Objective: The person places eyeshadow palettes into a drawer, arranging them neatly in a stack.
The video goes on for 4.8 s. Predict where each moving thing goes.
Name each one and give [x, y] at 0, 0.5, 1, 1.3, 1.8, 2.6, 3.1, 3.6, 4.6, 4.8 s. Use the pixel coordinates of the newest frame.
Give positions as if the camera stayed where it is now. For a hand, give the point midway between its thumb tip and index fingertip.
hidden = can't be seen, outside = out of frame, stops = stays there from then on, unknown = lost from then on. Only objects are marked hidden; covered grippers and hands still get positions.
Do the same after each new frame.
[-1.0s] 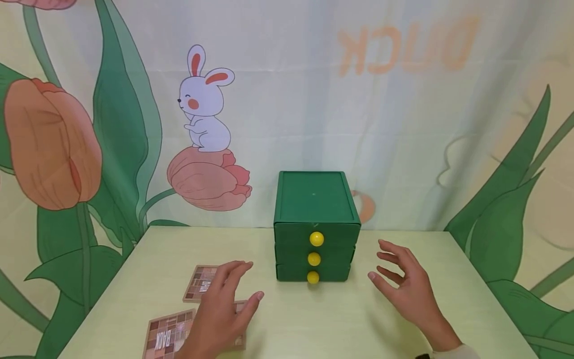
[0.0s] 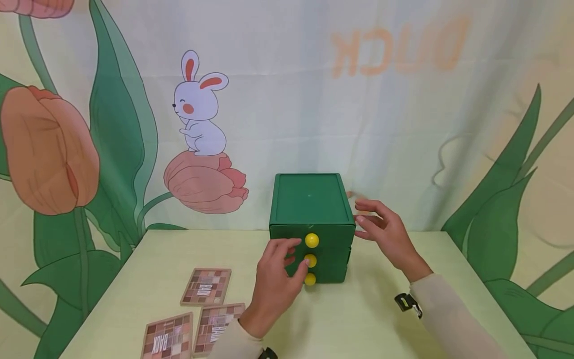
green drawer with yellow knob: [312, 236] [312, 236] [312, 236] [312, 236] [312, 239] [315, 251] [316, 261] [317, 270] stops
left hand: [304, 245] [315, 238] [316, 234] [316, 234] [317, 241] [318, 263] [319, 284] [319, 302] [265, 293] [239, 287]

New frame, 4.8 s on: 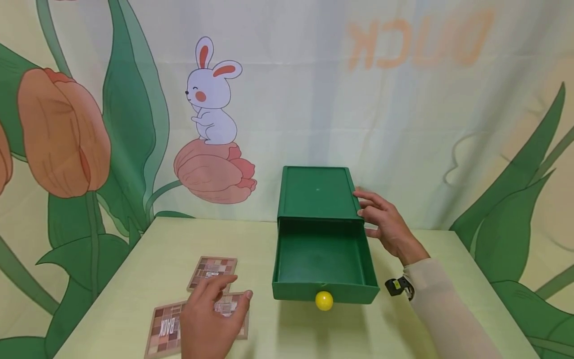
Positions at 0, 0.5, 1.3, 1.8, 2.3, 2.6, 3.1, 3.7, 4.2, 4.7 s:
square eyeshadow palette: [172, 328] [172, 328] [172, 328] [172, 329] [171, 329] [171, 329] [172, 328] [176, 321] [185, 303] [209, 282]
left hand: [247, 277] [199, 292] [196, 308] [193, 311] [194, 308] [195, 306] [196, 305] [200, 296] [210, 281] [228, 267]

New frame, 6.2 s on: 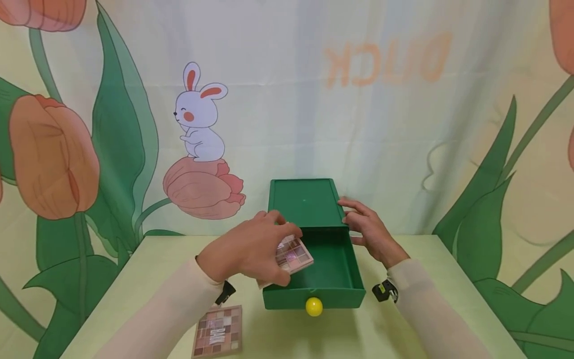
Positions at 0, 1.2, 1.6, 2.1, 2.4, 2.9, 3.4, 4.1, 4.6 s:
square eyeshadow palette: [281, 261] [321, 270] [329, 273] [325, 273] stops
left hand: [294, 251] [331, 264] [336, 268] [333, 270] [333, 267] [310, 237] [260, 245] [238, 301] [232, 318]

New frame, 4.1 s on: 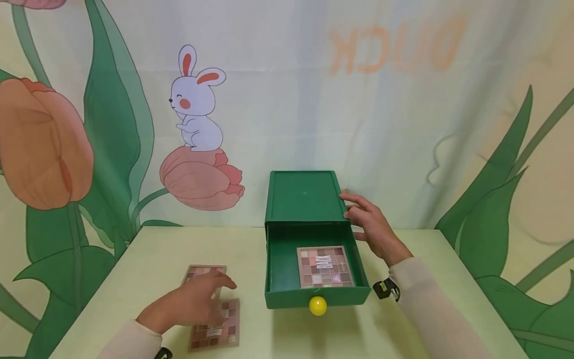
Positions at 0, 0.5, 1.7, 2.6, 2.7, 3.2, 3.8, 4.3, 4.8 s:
square eyeshadow palette: [215, 325] [215, 324] [215, 328] [210, 307] [209, 299] [221, 269] [266, 255] [294, 256] [313, 258]
left hand: [236, 295] [230, 312] [230, 318] [225, 295] [224, 287] [232, 261] [272, 249] [299, 250] [317, 252]

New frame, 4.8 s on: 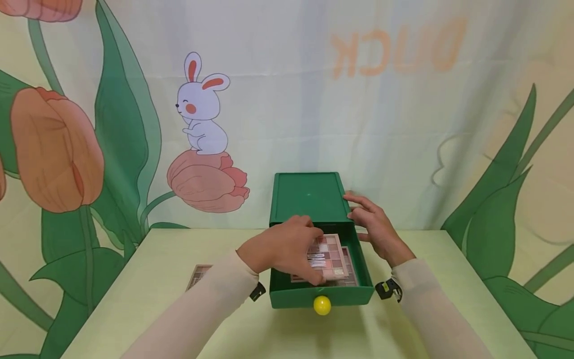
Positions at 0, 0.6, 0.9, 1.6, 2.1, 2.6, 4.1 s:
square eyeshadow palette: [317, 258] [331, 264] stops
left hand: [320, 252] [331, 259] [331, 260] [322, 250] [279, 238] [236, 237] [219, 267]

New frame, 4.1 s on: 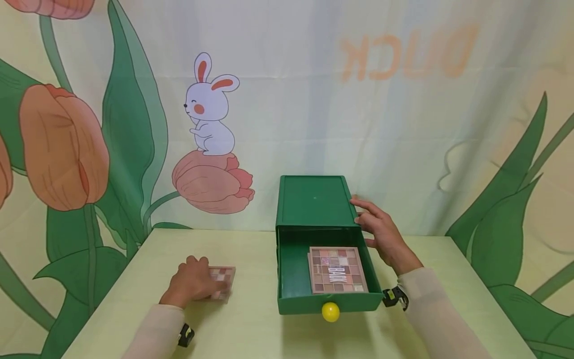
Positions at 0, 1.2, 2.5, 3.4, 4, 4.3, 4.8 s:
square eyeshadow palette: [211, 283] [209, 282] [213, 269] [230, 240] [273, 237] [292, 240] [319, 250]
left hand: [223, 269] [223, 274] [226, 262] [241, 232] [280, 235] [299, 237] [324, 249]

